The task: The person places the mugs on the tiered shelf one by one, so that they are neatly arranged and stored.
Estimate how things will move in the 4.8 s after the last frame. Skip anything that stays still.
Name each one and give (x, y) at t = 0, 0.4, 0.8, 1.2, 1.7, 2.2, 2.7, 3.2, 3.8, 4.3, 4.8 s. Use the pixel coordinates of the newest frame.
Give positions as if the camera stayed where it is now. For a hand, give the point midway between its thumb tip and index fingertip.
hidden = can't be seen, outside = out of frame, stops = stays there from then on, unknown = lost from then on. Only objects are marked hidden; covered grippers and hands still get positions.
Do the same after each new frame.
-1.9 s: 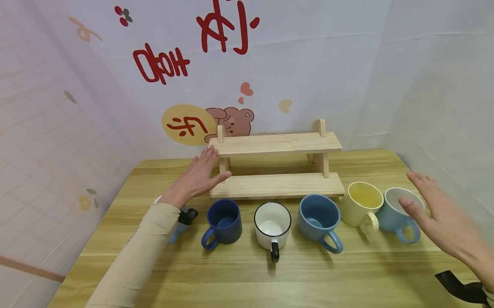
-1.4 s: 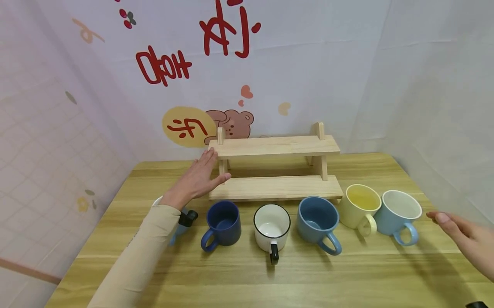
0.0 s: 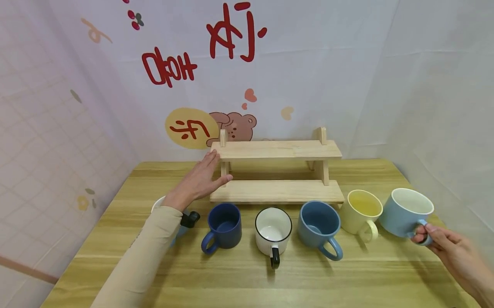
light blue mug with white interior: (406, 213) (399, 190) (389, 159) (359, 147) (332, 139) (321, 135) (315, 134) (311, 133) stops

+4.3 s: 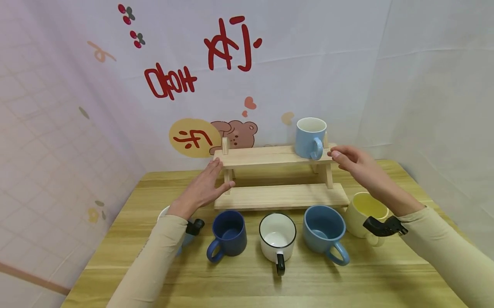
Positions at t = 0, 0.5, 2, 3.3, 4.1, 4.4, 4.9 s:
steel blue tapered mug: (323, 229) (323, 229) (322, 229) (321, 206) (312, 178) (306, 168) (293, 156)
right hand: (333, 153) (357, 197) (336, 258) (343, 234) (332, 207) (323, 197) (307, 181)

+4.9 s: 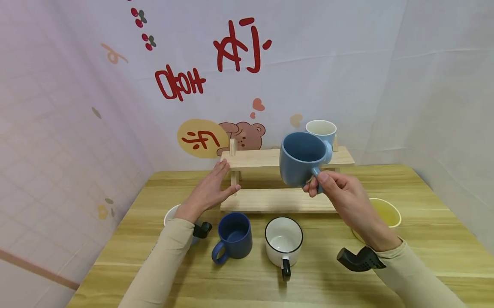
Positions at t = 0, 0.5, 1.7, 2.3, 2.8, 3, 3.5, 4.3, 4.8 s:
steel blue tapered mug: (302, 159) (293, 147) (286, 139) stops
right hand: (315, 184) (302, 168) (286, 150) (284, 148) (287, 149) (292, 151) (305, 176) (313, 210) (313, 214)

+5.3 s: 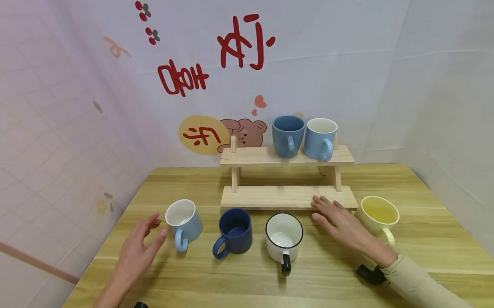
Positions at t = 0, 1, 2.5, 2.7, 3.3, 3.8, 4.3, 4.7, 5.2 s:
light blue mug with white interior: (184, 222) (185, 221) (223, 155) (234, 149) (246, 142) (251, 140) stops
left hand: (160, 224) (184, 241) (215, 177) (226, 170) (244, 156) (251, 151) (254, 150) (255, 150) (239, 152)

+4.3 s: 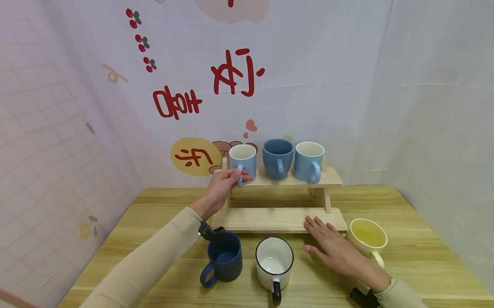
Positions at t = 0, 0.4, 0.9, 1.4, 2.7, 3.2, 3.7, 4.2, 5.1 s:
navy blue mug: (225, 257) (225, 257) (225, 257) (225, 257) (225, 257) (225, 257) (225, 256) (226, 256) (224, 225)
left hand: (244, 173) (245, 172) (230, 175) (206, 195) (199, 259) (205, 269) (210, 272) (214, 278) (216, 247)

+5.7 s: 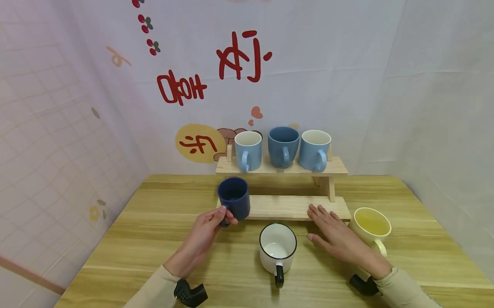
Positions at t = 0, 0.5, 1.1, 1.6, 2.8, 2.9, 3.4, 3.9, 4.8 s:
left hand: (228, 214) (235, 209) (239, 207) (239, 206) (222, 209) stops

